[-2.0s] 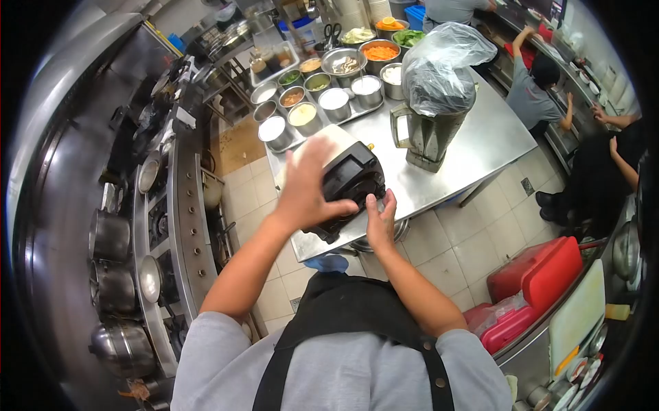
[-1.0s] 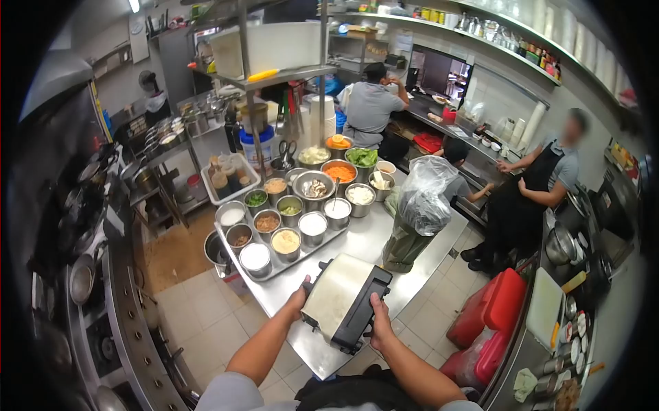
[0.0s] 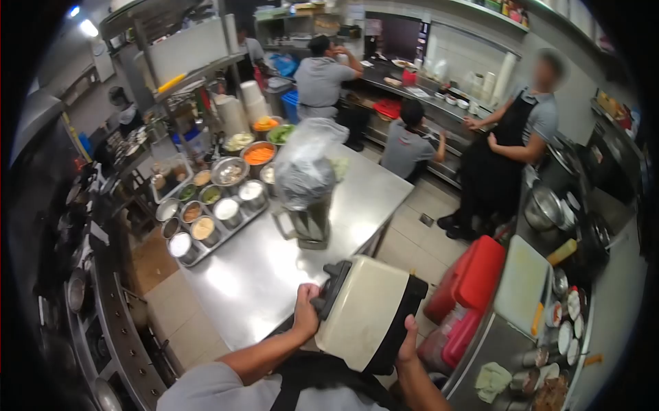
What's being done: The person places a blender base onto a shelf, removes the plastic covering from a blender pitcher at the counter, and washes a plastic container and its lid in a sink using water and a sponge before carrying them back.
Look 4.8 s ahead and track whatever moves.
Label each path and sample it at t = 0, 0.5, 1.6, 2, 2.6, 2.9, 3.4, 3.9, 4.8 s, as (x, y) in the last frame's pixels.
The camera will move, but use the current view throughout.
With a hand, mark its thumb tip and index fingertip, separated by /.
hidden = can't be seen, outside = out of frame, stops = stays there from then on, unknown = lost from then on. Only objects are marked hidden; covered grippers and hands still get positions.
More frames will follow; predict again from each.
cream and black blender base: (368, 313) (489, 239) (437, 101) (409, 92) (343, 60) (322, 53) (293, 44) (260, 46) (262, 35)
left hand: (315, 285)/(318, 287) (438, 202)/(453, 207) unknown
right hand: (411, 314)/(388, 302) (526, 262)/(507, 240) (466, 93)/(449, 91) (425, 83)/(409, 92) (358, 55)/(348, 61) (342, 55)/(336, 45) (307, 54)/(304, 41) (272, 53)/(271, 43) (269, 42)/(273, 32)

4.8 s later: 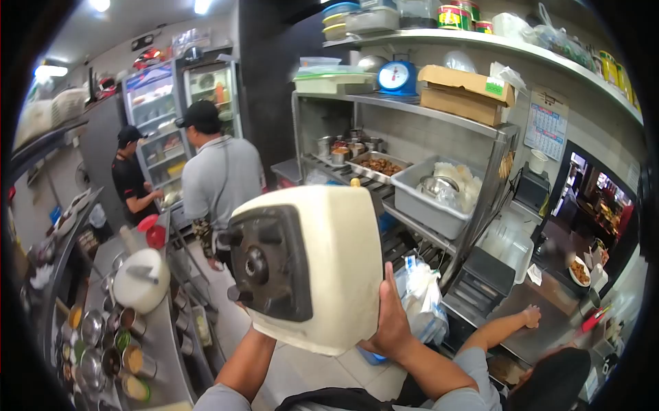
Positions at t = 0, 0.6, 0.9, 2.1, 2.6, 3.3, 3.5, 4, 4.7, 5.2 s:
cream and black blender base: (307, 267) (335, 90) (354, 61) (403, 75) (400, 74) (415, 75) (415, 74) (392, 78) hidden hidden
right hand: (346, 326)/(384, 278) (342, 128)/(368, 93) (349, 83)/(364, 66) (395, 86)/(408, 79) (393, 86)/(400, 81) (415, 89)/(420, 84) (415, 92)/(422, 89) (342, 156)/(358, 153) (325, 410)/outside outside

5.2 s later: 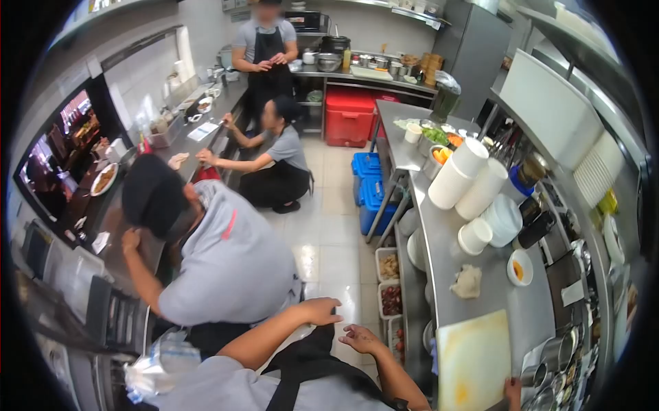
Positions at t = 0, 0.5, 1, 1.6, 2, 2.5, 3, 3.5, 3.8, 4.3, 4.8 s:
large steel mixing bowl: (327, 63) (327, 63) (327, 63) (327, 63) (327, 63) (327, 63) (327, 63) (327, 61) (328, 62) (370, 62) (414, 89)
left hand: (341, 318)/(338, 304) (368, 203)/(364, 201) (325, 200)/(317, 204) (324, 159)/(321, 165) (308, 138)/(304, 143) (315, 106)/(314, 110) (321, 67)/(321, 75) (319, 53)/(316, 65) (324, 60)/(323, 61) (361, 54)/(361, 54) (405, 73)/(406, 74)
right hand: (339, 338)/(346, 330) (386, 237)/(394, 234) (364, 170)/(366, 169) (347, 128)/(349, 129) (345, 124)/(349, 127) (343, 112)/(346, 115) (348, 88)/(350, 90) (353, 76)/(355, 78) (361, 76)/(364, 77) (376, 75)/(378, 78) (409, 90)/(412, 94)

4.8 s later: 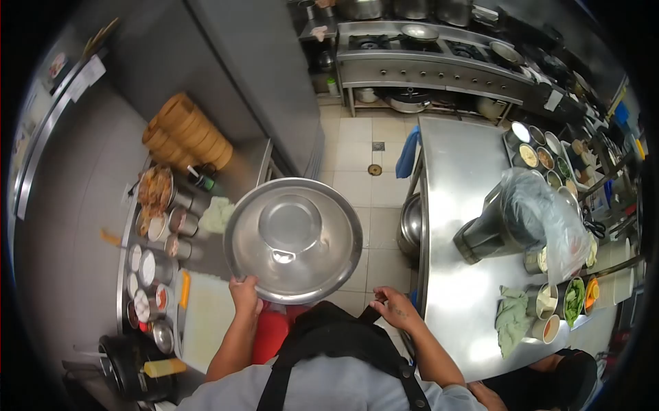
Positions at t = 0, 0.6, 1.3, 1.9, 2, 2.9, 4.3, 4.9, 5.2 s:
large steel mixing bowl: (292, 240) (339, 62) (395, 43) (473, 147) (472, 149) (483, 139) stops
clear plastic bag: (544, 218) (544, 218) (544, 218) (551, 213) (554, 199) (547, 199) (549, 191) (548, 196) (550, 198)
round black blender lid: (525, 209) (525, 209) (525, 209) (531, 207) (532, 198) (530, 189) (531, 193) (528, 199) (532, 201)
left hand: (254, 274)/(247, 265) (304, 63)/(300, 53) (366, 43)/(366, 40) (457, 106)/(464, 108) (460, 110)/(465, 112) (556, 195)/(564, 211) (566, 187)/(556, 193) (566, 193)/(559, 202) (566, 192)/(559, 201)
right hand: (373, 302)/(377, 289) (394, 192)/(401, 189) (519, 169)/(562, 201) (545, 217)/(563, 259) (547, 201)/(567, 223) (515, 179)/(545, 204) (523, 172)/(551, 180) (521, 170)/(541, 193) (520, 178)/(541, 192)

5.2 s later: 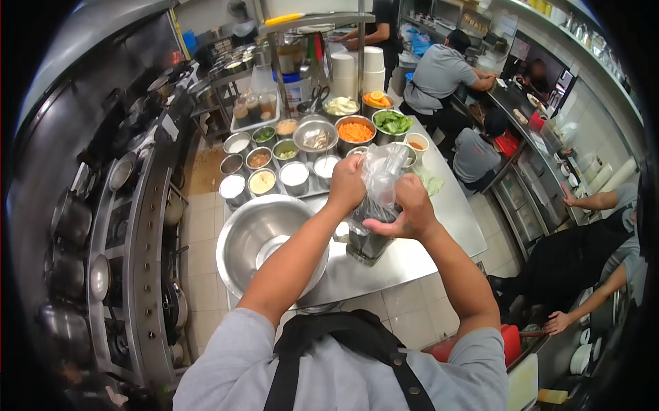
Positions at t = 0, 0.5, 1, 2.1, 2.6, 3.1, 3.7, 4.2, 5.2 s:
clear plastic bag: (381, 182) (379, 182) (379, 182) (378, 186) (375, 187) (374, 187) (373, 188) (373, 183) (422, 163)
round black blender lid: (378, 202) (376, 204) (373, 207) (377, 204) (375, 202) (372, 205) (371, 206) (373, 200) (408, 168)
left hand: (365, 156)/(369, 165) (365, 155)/(371, 162) (366, 152)/(366, 164) (343, 170)/(348, 182) (345, 188)/(352, 191) (352, 196)/(355, 174) (354, 198)/(350, 174) (355, 199)/(351, 173) (322, 170)/(344, 171)
right hand: (371, 221)/(392, 198) (371, 217)/(384, 194) (368, 217)/(375, 191) (371, 229)/(392, 203) (373, 224)/(381, 195) (368, 222)/(374, 186) (369, 225)/(362, 184) (378, 219)/(374, 187) (451, 151)/(429, 134)

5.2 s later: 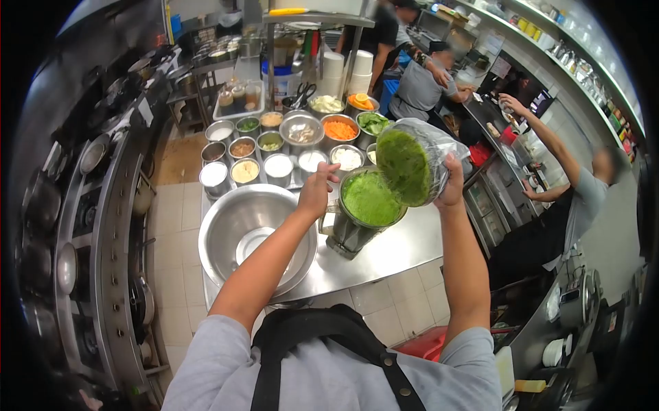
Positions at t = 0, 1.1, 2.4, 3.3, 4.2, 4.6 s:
clear plastic bag: (422, 159) (432, 280) (459, 251) (454, 250) (458, 265) (448, 273)
round black blender lid: (411, 162) (434, 281) (462, 262) (469, 253) (454, 277) (450, 279)
left hand: (322, 160)/(339, 164) (411, 249)/(413, 261) (447, 206)/(444, 198) (424, 229)/(432, 238) (469, 226)/(474, 242) (454, 249)/(443, 246)
right hand: (448, 151)/(428, 135) (450, 280)/(435, 261) (475, 253)/(467, 242) (483, 253)/(477, 239) (467, 258)/(459, 254) (465, 260)/(456, 256)

